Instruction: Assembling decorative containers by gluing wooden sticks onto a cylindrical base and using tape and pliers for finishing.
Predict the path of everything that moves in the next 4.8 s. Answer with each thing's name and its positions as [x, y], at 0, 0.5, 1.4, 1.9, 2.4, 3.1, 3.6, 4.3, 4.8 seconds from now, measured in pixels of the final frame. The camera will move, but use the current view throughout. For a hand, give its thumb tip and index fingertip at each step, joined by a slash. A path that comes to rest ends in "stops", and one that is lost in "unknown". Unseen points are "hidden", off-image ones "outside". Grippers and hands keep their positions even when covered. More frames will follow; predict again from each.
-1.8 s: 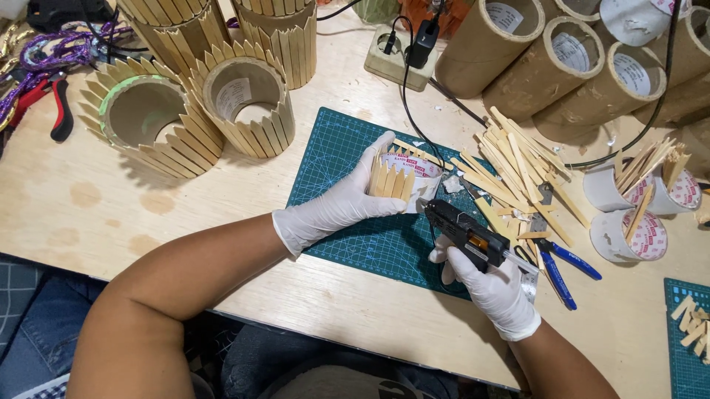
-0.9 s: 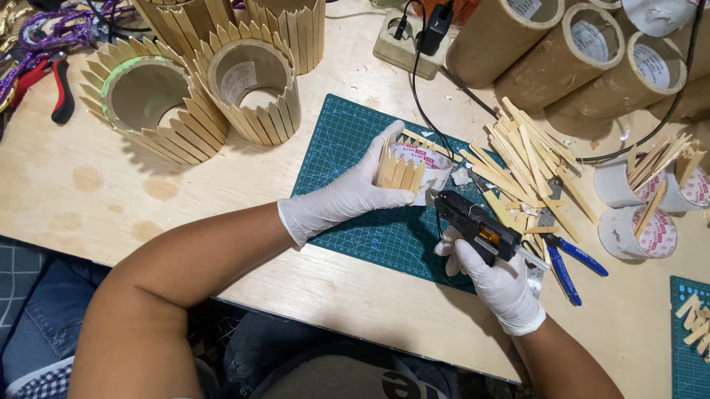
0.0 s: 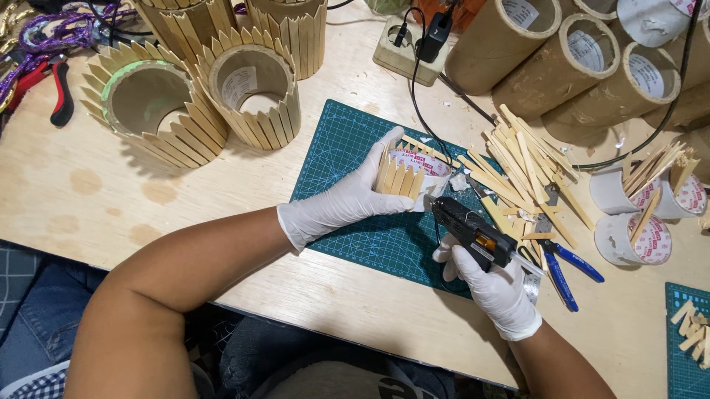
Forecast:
tape core ring with pointed sticks: [413, 176] [413, 176] [413, 176] [412, 175] [412, 175] [409, 177] [412, 187] [421, 197] [403, 185]
black hot glue gun: [476, 233] [476, 233] [475, 233] [474, 232] [474, 231] [511, 199] outside [605, 33] [605, 33]
left hand: [413, 218]/[402, 136] [413, 216]/[400, 135] [412, 215]/[400, 135] [413, 216]/[401, 134] [412, 215]/[400, 134] [406, 201]/[394, 128] [409, 215]/[402, 134] [416, 228]/[425, 146] [389, 238]/[403, 137]
right hand: [451, 244]/[432, 250] [450, 244]/[432, 250] [449, 243]/[431, 251] [449, 242]/[431, 251] [448, 242]/[433, 245] [507, 231]/[516, 193] [529, 5]/outside [543, 341]/[529, 308] [553, 328]/[557, 313]

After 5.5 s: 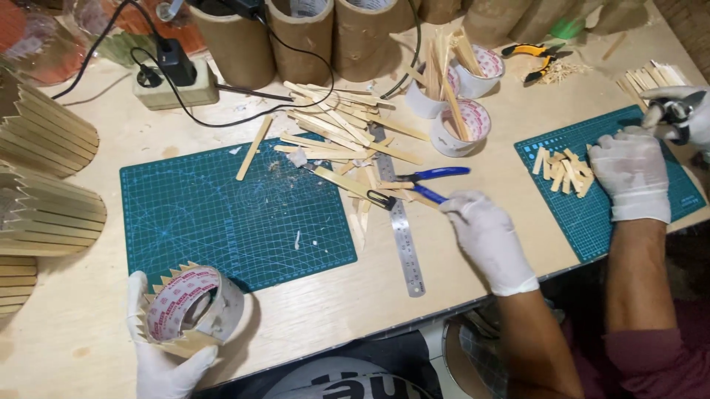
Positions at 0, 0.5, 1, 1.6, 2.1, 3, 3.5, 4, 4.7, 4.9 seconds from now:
pale yellow craft knife: [349, 185] [349, 185] [349, 185] [349, 185] [349, 185] [333, 200] stops
left hand: [214, 351]/[137, 280] [222, 349]/[144, 278] [218, 345]/[142, 278] [216, 348]/[141, 277] [212, 346]/[139, 276] [205, 341]/[137, 275] [203, 339]/[136, 274] [198, 346]/[136, 276] [200, 345]/[135, 277] [195, 349]/[132, 279]
right hand: [444, 213]/[441, 210] [402, 199]/[402, 178] [412, 160]/[403, 151] [417, 211]/[406, 209] [396, 177]/[392, 174] [356, 238]/[348, 212] [365, 173]/[345, 158] [338, 144]/[327, 143] [279, 162]/[267, 162] [278, 173]/[269, 170]

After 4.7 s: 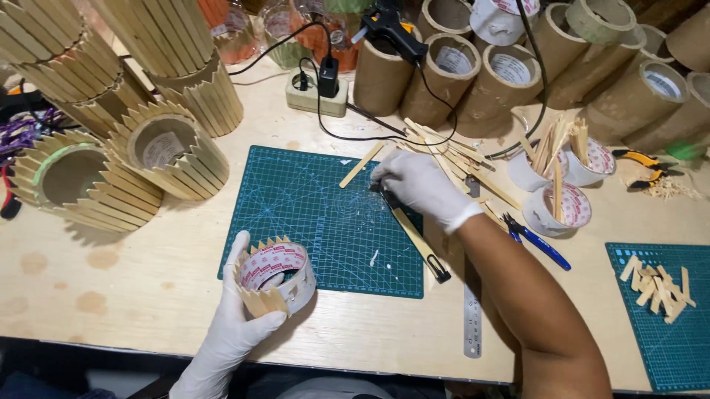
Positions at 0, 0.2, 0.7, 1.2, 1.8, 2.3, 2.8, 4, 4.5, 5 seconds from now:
tape core ring with pointed sticks: [274, 277] [272, 277] [271, 281] [263, 276] [314, 177] [312, 177] [310, 178] [309, 173] [295, 162] [296, 161]
left hand: [284, 314]/[242, 235] [280, 316]/[239, 236] [282, 320]/[240, 237] [265, 316]/[234, 232] [318, 197]/[302, 141] [314, 196]/[302, 148] [312, 194]/[302, 151] [302, 184]/[299, 144] [293, 176]/[283, 141] [292, 174]/[284, 139]
right hand: [384, 180]/[372, 176] [369, 189]/[362, 184] [459, 133]/[449, 128] [521, 104]/[507, 99] [412, 198]/[400, 196] [478, 150]/[464, 133] [401, 199]/[390, 183] [501, 134]/[498, 126] [342, 159]/[341, 154] [478, 112]/[472, 95]

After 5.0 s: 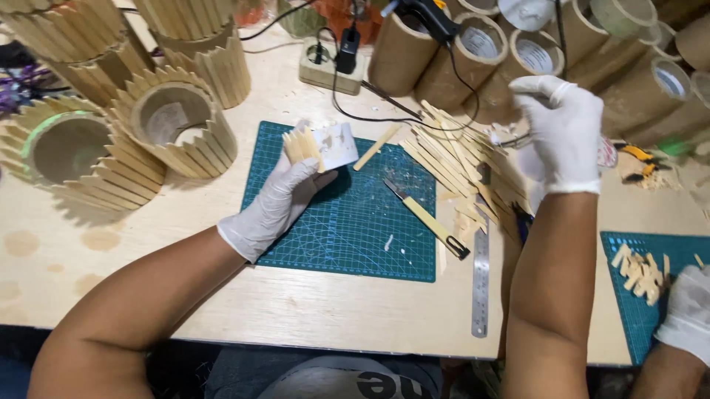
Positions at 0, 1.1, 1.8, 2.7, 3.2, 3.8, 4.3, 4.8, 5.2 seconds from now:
tape core ring with pointed sticks: [322, 146] [317, 147] [319, 146] [337, 165] [329, 159] stops
short wooden stick piece: hidden hidden hidden hidden hidden hidden [661, 279] [546, 203] [480, 156]
left hand: [318, 161]/[304, 121] [315, 160]/[303, 124] [314, 159]/[309, 120] [345, 207]/[307, 112] [343, 204]/[315, 113] [324, 180]/[309, 121] [330, 186]/[313, 128] [470, 218]/[489, 164] [476, 180]/[490, 178]
right hand: [510, 104]/[506, 86] [395, 256]/[400, 253] [515, 157]/[505, 147] [512, 190]/[494, 162] [501, 248]/[484, 221] [640, 282]/[650, 277] [648, 287]/[670, 273] [560, 210]/[586, 180] [517, 173]/[510, 156]

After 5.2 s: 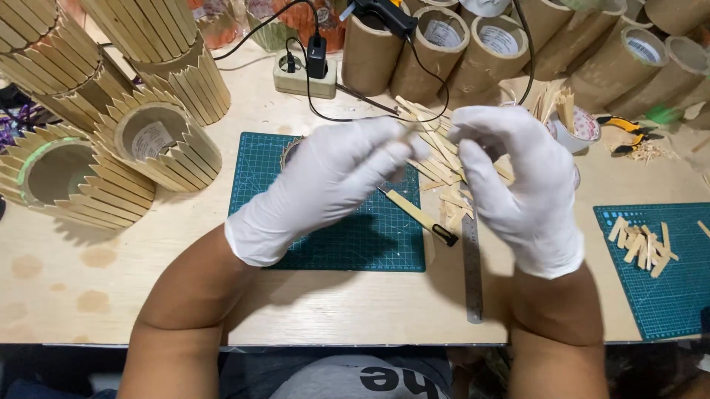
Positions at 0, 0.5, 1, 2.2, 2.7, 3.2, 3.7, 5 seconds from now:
blue-handled cutting pliers: [530, 218] [530, 218] [530, 218] [530, 218] [530, 218] [530, 218] hidden [540, 143]
pale yellow craft knife: [413, 211] [399, 199] [455, 154] [416, 152] [415, 155] [412, 157] hidden [414, 223]
short wooden stick piece: [408, 132] [352, 65] [381, 118] [388, 140] [388, 144] [389, 146] [369, 134] [341, 90]
left hand: [405, 153]/[424, 152] [345, 88]/[361, 74] [376, 120]/[400, 163] [376, 144]/[390, 199] [389, 143]/[387, 201] [384, 148]/[387, 206] [369, 131]/[383, 193] [328, 103]/[363, 142]
right hand: [453, 146]/[445, 131] [404, 212]/[399, 181] [455, 165]/[430, 86] [424, 165]/[401, 113] [423, 170]/[401, 117] [420, 171]/[395, 118] [458, 167]/[438, 105] [543, 178]/[529, 156]

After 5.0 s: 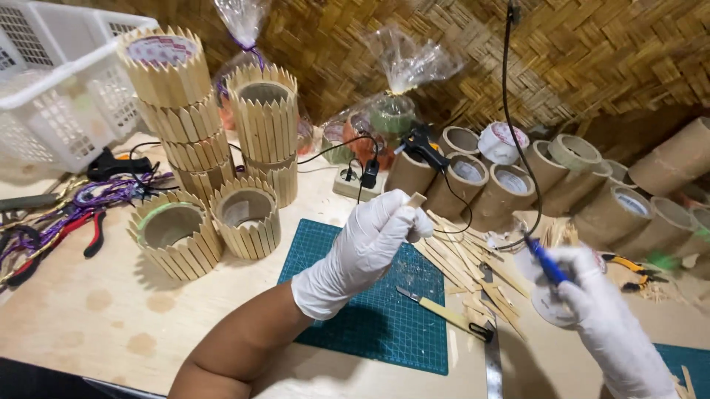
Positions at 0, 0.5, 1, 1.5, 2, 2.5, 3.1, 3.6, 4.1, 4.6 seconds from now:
blue-handled cutting pliers: [546, 262] [464, 234] [464, 239] [462, 238] [461, 237] [458, 234] [457, 235] [445, 216] [445, 217] [433, 210]
short wooden stick piece: [416, 202] [423, 206] [431, 217] [431, 217] [430, 218] [431, 215] [430, 215] [424, 202] [427, 202] [418, 197]
left hand: [410, 207]/[423, 235] [424, 221]/[436, 208] [431, 235]/[436, 224] [431, 234]/[428, 230] [428, 233]/[434, 225] [429, 230]/[436, 218] [429, 228]/[437, 215] [424, 214]/[428, 210] [425, 212]/[428, 202] [422, 206]/[422, 200]
right hand: [551, 290]/[538, 271] [473, 267]/[471, 212] [477, 269]/[460, 219] [474, 263]/[454, 219] [472, 264]/[453, 219] [471, 258]/[448, 214] [470, 256]/[448, 215] [453, 229]/[440, 207] [447, 228]/[437, 219] [437, 220]/[435, 219]

